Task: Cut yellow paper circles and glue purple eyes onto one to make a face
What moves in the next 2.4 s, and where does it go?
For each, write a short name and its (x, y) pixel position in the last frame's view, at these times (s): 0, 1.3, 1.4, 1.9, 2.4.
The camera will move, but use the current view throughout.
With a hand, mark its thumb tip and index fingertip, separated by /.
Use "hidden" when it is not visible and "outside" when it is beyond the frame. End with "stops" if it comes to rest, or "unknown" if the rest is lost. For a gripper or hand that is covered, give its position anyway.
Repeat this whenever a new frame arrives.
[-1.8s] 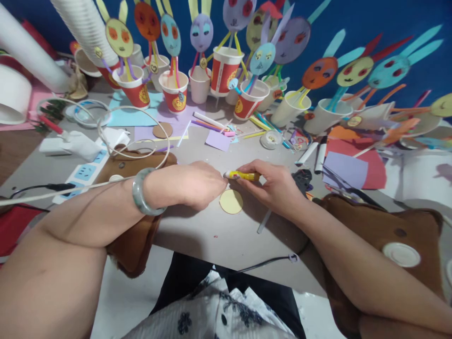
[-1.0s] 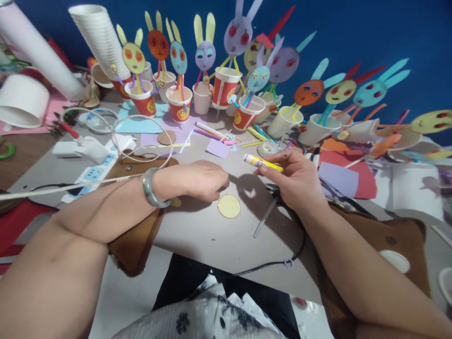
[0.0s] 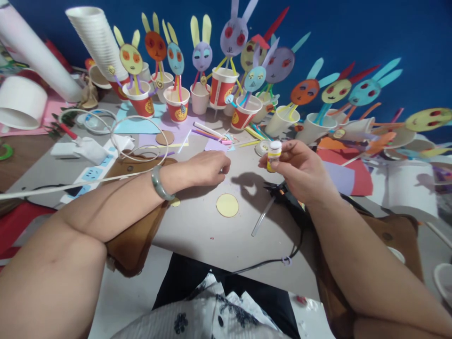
yellow glue stick: (273, 156) (257, 166) stops
left hand: (219, 174)/(223, 177) (226, 174)/(224, 178) (228, 174)/(228, 177) (242, 175)/(237, 178) (245, 174)/(239, 179)
right hand: (265, 162)/(273, 150) (267, 166)/(265, 152) (258, 171)/(256, 167) (245, 180)/(243, 181) (246, 180)/(245, 184)

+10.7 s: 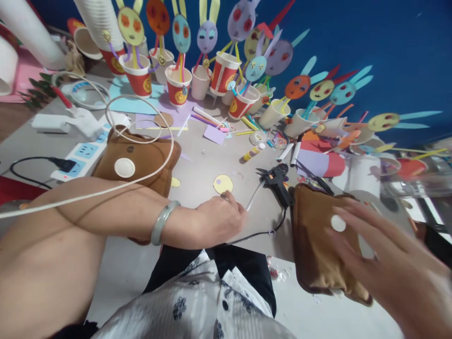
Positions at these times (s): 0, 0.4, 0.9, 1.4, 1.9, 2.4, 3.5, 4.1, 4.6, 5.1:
small purple paper eye: (239, 173) (239, 173) (239, 173) (239, 173) (239, 173) hidden hidden (240, 167) (248, 166) (248, 169)
left hand: (232, 213)/(234, 202) (228, 213)/(235, 202) (227, 217)/(232, 204) (226, 214)/(234, 202) (227, 215)/(233, 201) (226, 212)/(235, 201) (231, 209)/(229, 209) (232, 165)/(232, 167) (241, 164)/(251, 166) (242, 167)/(249, 169)
right hand: (329, 227)/(335, 210) (242, 174)/(239, 172) (235, 174)/(234, 174) (238, 172)/(237, 175) (239, 170)/(236, 172) (239, 171)/(238, 173) (239, 171)/(236, 173) (243, 170)/(246, 174) stops

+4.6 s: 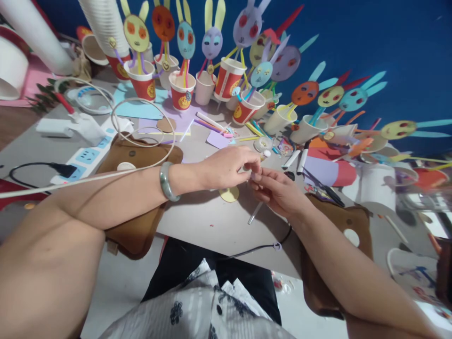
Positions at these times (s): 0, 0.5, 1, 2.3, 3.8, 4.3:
small purple paper eye: (252, 175) (252, 179) (250, 177) (233, 190) (234, 188) hidden
left hand: (245, 173)/(255, 175) (246, 175)/(254, 178) (242, 176)/(247, 177) (220, 183)/(223, 182) (222, 180)/(225, 182) (226, 183)/(222, 191)
right hand: (250, 176)/(254, 181) (250, 178)/(252, 183) (247, 178)/(254, 178) (227, 191)/(238, 194) (233, 191)/(240, 190) (235, 190)/(242, 188)

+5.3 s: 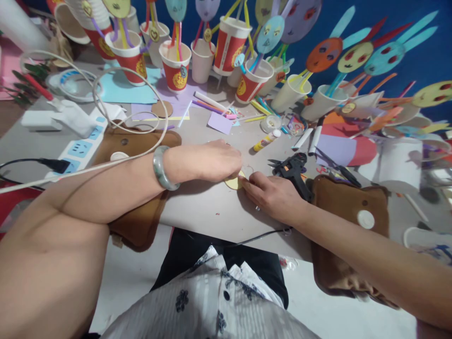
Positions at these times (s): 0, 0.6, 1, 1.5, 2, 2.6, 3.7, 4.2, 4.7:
yellow paper circle: (234, 181) (234, 181) (234, 181) (239, 176) (251, 171) (260, 169) (265, 168) (265, 163) (266, 167)
small purple paper eye: hidden hidden (240, 174) (242, 175) (255, 170) (265, 170) (269, 169) (270, 163) hidden
left hand: (230, 168)/(227, 178) (228, 170)/(224, 180) (228, 171)/(228, 177) (234, 174)/(230, 171) (241, 173)/(253, 160) (252, 174)/(264, 157) (267, 177)/(267, 173) (265, 168)/(262, 169) (267, 175)/(264, 171)
right hand: (248, 187)/(240, 181) (247, 187)/(238, 179) (252, 184)/(250, 186) (254, 175)/(254, 174) (254, 179)/(257, 175) (261, 171)/(266, 175) (270, 164)/(271, 174) (275, 172)/(270, 170) (271, 170)/(266, 166)

